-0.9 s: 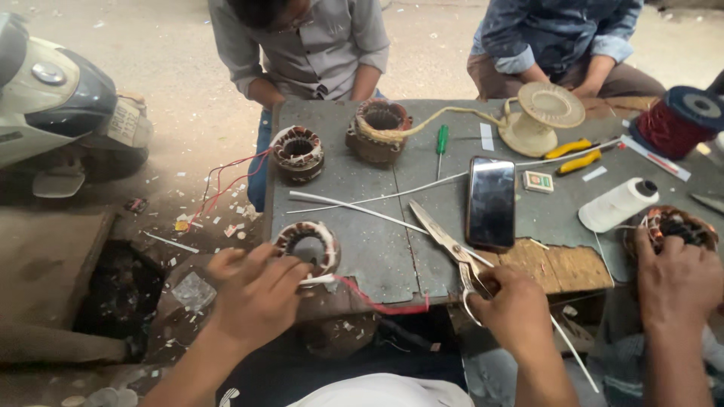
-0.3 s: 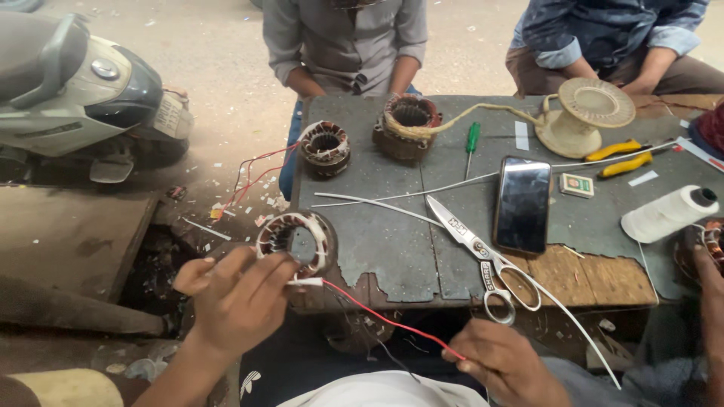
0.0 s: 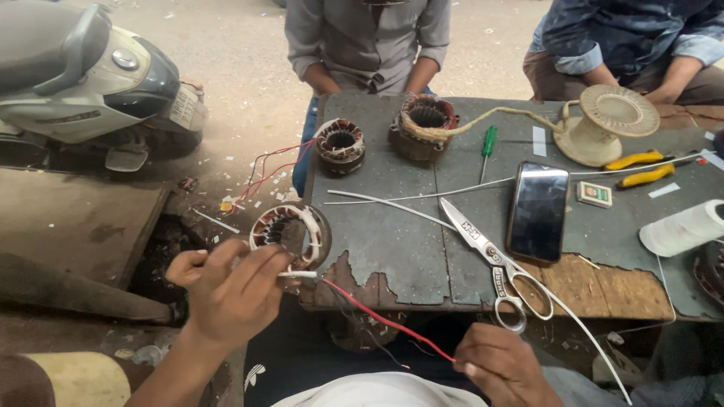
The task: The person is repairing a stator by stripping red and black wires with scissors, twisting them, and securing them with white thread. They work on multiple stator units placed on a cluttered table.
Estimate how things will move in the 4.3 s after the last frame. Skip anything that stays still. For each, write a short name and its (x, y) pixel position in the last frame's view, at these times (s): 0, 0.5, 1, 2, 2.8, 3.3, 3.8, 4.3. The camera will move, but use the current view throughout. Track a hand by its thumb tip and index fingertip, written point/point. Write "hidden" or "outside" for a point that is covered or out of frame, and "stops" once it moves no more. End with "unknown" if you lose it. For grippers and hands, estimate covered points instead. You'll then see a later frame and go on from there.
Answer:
stator with white binding and red and black wires: (290, 237) (284, 226) (377, 321) (389, 306) (441, 263) (385, 279) (345, 197) (344, 82)
left hand: (266, 272)/(280, 255) (263, 257)/(275, 253) (341, 334)/(347, 323) (359, 338)/(369, 328) (367, 348)/(368, 325) (378, 315)/(376, 296) (315, 231)/(330, 212) (327, 100)/(338, 89)
right hand: (466, 367)/(462, 363) (458, 323)/(453, 301) (394, 332)/(382, 278) (410, 309)/(401, 275) (457, 265)/(448, 251) (398, 293)/(407, 265) (404, 283)/(425, 251) (415, 270)/(423, 266)

